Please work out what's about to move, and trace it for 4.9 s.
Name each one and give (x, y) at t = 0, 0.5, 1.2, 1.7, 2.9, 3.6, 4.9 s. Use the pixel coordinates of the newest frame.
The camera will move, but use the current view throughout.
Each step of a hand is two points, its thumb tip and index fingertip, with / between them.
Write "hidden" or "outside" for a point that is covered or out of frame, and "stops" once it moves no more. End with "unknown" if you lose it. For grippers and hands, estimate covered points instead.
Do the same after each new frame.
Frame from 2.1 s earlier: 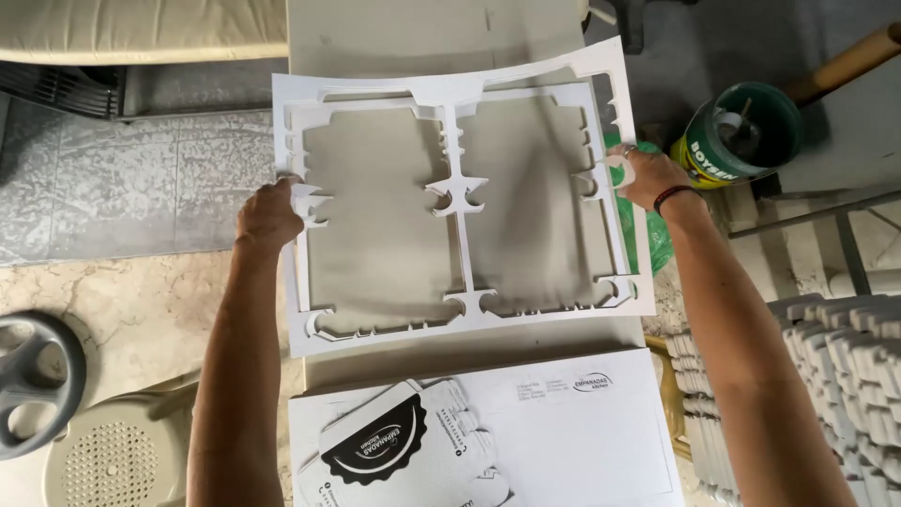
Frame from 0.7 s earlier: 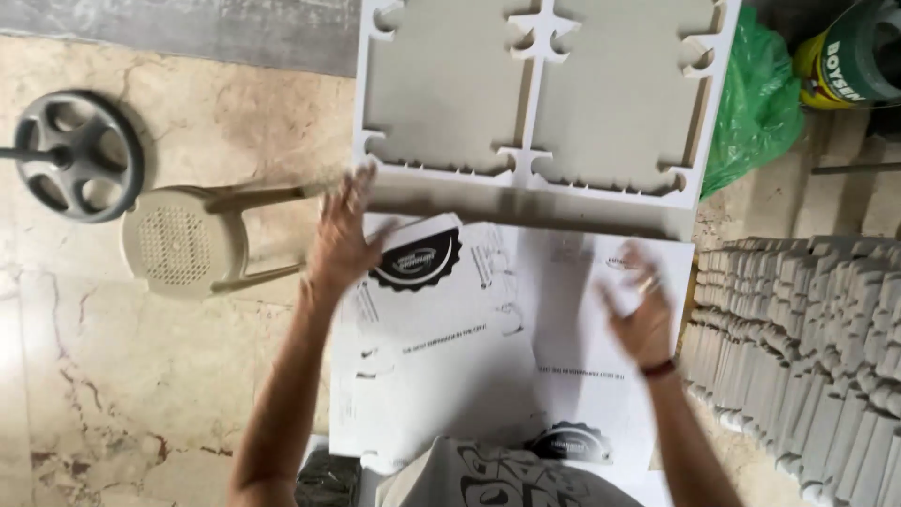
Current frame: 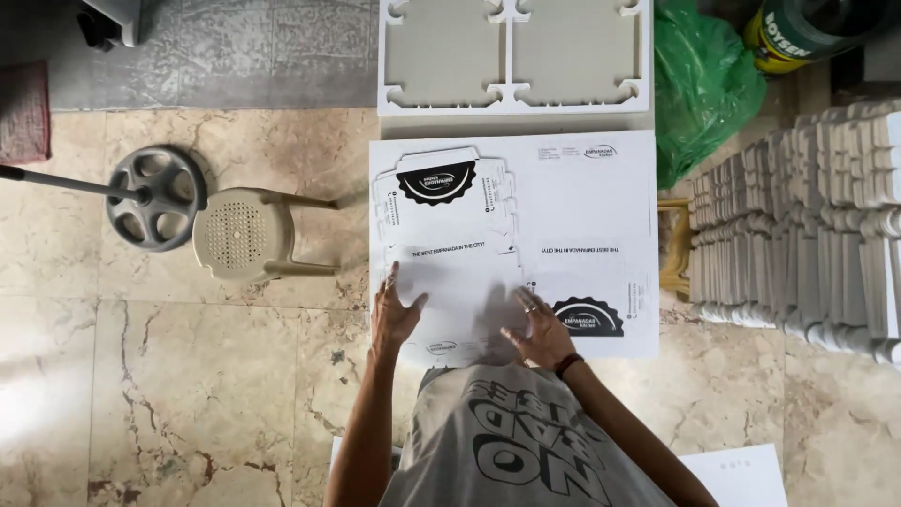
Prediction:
bunch of die-cut printed box blanks: (445, 256) (451, 256) (449, 283) (479, 268) outside outside outside
large white printed cardboard sheets: (542, 251) (542, 251) (542, 251) (542, 251) (542, 251) (508, 239) (508, 238)
left hand: (427, 293)/(393, 260) (447, 195)/(445, 152) (358, 211)/(369, 206) unknown
right hand: (501, 329)/(513, 293) (495, 380)/(496, 365) (538, 364)/(537, 350) (563, 348)/(571, 345) outside (641, 329)/(656, 325) (640, 327)/(637, 327)

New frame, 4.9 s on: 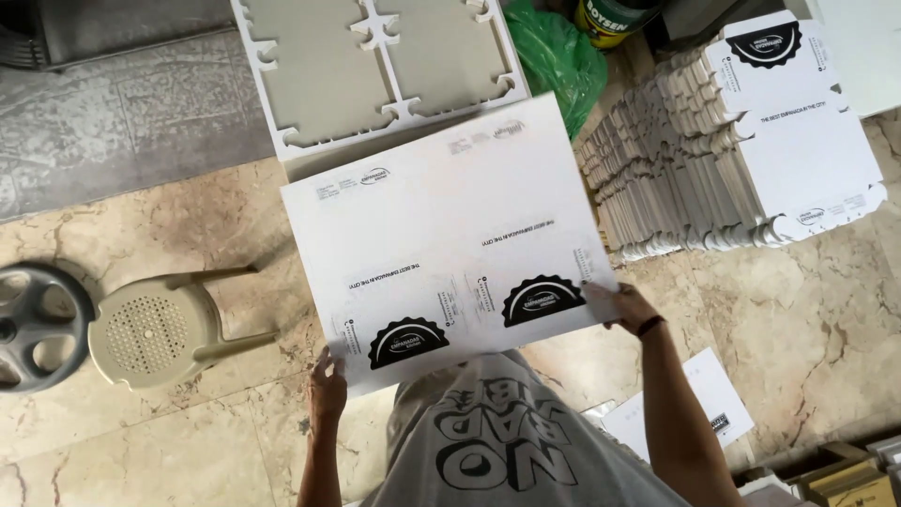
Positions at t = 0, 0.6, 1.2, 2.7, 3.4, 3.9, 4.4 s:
large white printed cardboard sheets: (450, 246) (462, 272) (478, 264) (455, 254) (497, 249) (479, 250) (460, 263)
left hand: (338, 356)/(325, 346) (387, 397)/(348, 370) (575, 320)/(569, 258) (551, 259)/(547, 226) (558, 248)/(543, 199) (538, 283)/(536, 237) (498, 308)/(500, 252)
right hand: (590, 288)/(587, 288) (599, 317)/(585, 314) (582, 323)/(579, 352) (593, 249)/(588, 274) (614, 220)/(601, 255) (624, 289)/(631, 291) (515, 349)/(504, 346)

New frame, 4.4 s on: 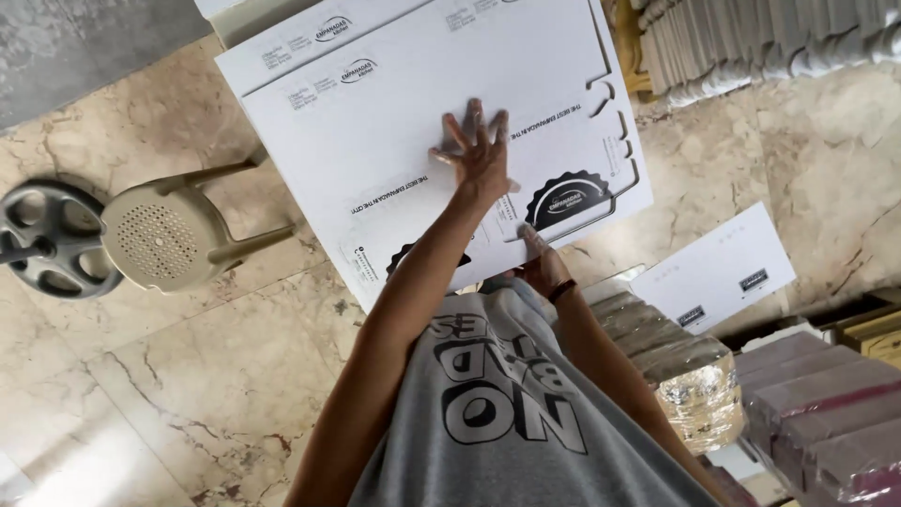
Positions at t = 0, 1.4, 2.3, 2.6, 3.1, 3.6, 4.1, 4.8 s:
large white printed cardboard sheets: (450, 134) (458, 140) (443, 126) (454, 137) (436, 151) (425, 167) (456, 132) (456, 139)
left hand: (504, 186)/(503, 113) (430, 249)/(451, 187) (441, 201)/(448, 134) (403, 250)/(410, 180) (370, 254)/(387, 197) (332, 262)/(341, 256) (329, 238)/(352, 240) (358, 216)/(375, 220)
right hand: (528, 229)/(517, 227) (449, 268)/(473, 279) (470, 257)/(489, 234) (473, 266)/(470, 267) (369, 303)/(364, 310) (362, 357)/(366, 357) (353, 243)/(380, 254) (334, 205)/(372, 224)

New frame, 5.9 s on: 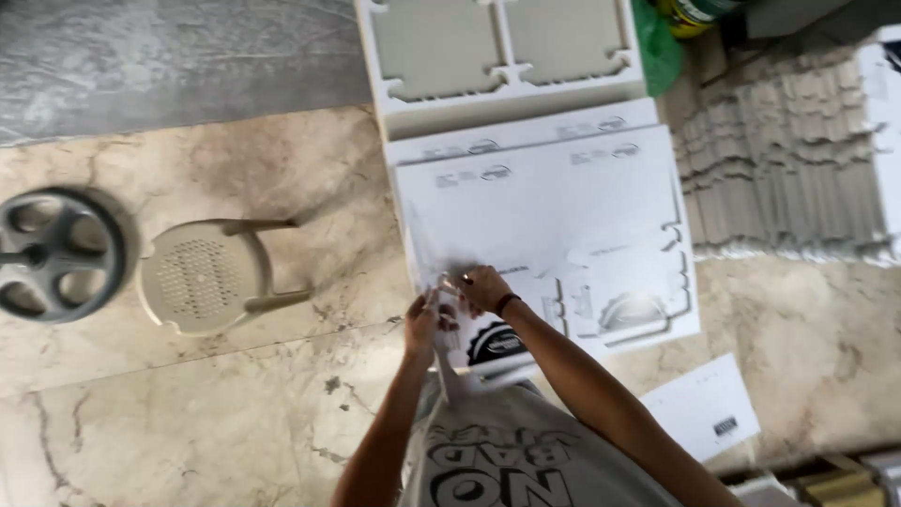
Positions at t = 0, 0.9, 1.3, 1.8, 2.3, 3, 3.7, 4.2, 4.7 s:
large white printed cardboard sheets: (549, 253) (629, 287) (579, 266) (565, 242) (604, 224) (600, 230) (605, 220) (604, 238) (669, 269)
left hand: (435, 291)/(443, 297) (472, 356)/(458, 352) (531, 275)/(503, 241) (519, 269)/(503, 217) (547, 262)/(539, 260) (560, 264)/(574, 275) (580, 259)/(576, 279) (592, 354)/(580, 346) (561, 353)/(554, 354)
right hand: (448, 287)/(465, 305) (561, 314)/(571, 325) (563, 274)/(555, 298) (569, 262)/(567, 287) (566, 267)/(562, 289) (579, 257)/(600, 281) (583, 266)/(591, 282) (664, 318)/(658, 330) outside

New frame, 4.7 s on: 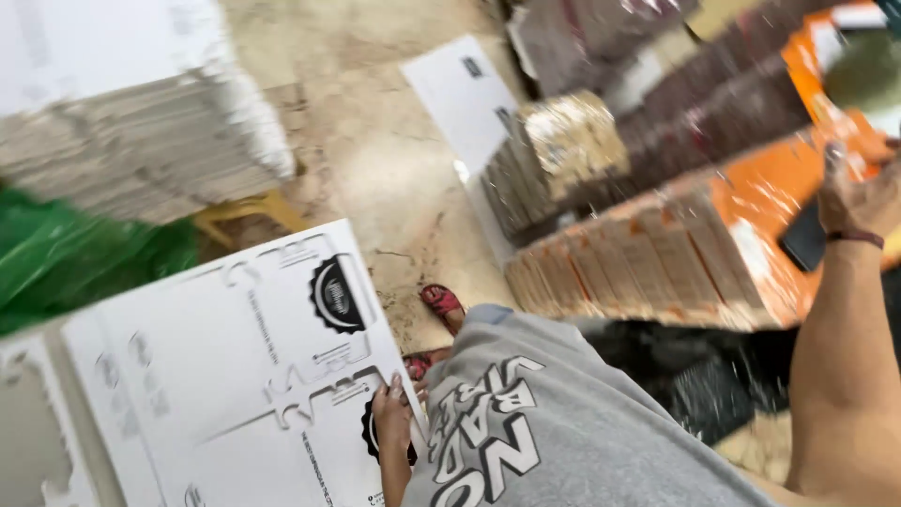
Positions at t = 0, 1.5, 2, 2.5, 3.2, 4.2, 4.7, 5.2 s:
large white printed cardboard sheets: (253, 401) (358, 328) (358, 328) (338, 387) (369, 159) (318, 402) (277, 409) (282, 412)
right hand: (835, 142)/(881, 141) (623, 334)/(638, 304) (609, 321)/(613, 322) (575, 309)/(575, 300) (445, 237)/(427, 274) (368, 260)/(370, 255) (338, 239)/(329, 239) (335, 243)/(334, 241)

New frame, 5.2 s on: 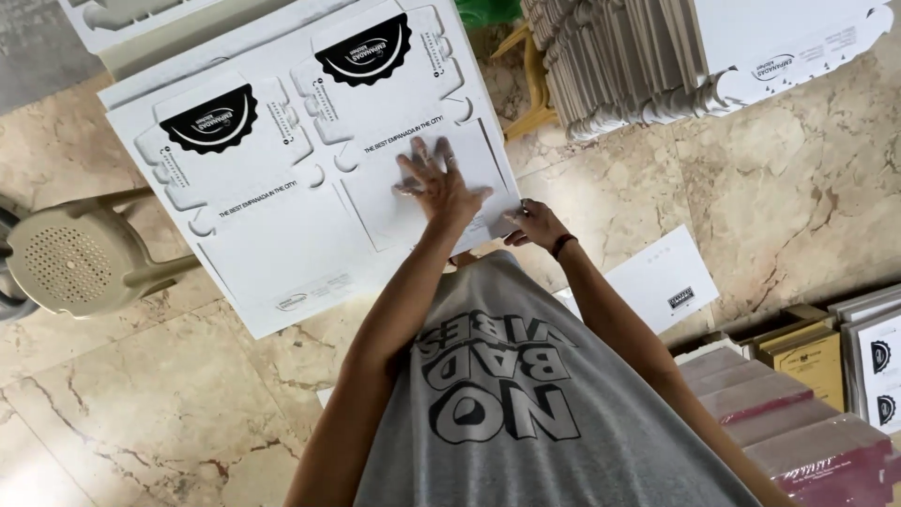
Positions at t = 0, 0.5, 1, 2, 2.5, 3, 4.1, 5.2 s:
large white printed cardboard sheets: (331, 172) (328, 167) (329, 160) (327, 160) (329, 173) (326, 166) (350, 182) (329, 167)
left hand: (486, 191)/(439, 141) (490, 200)/(452, 137) (496, 207)/(466, 148) (468, 213)/(468, 155) (406, 207)/(428, 191) (398, 217)/(430, 193) (400, 228)/(431, 185) (481, 260)/(475, 253)
right hand: (507, 214)/(508, 207) (511, 214)/(519, 201) (505, 209)/(517, 202) (511, 213)/(519, 223) (396, 240)/(413, 266) (404, 258)/(406, 275) (402, 267)/(406, 248) (517, 228)/(501, 229)

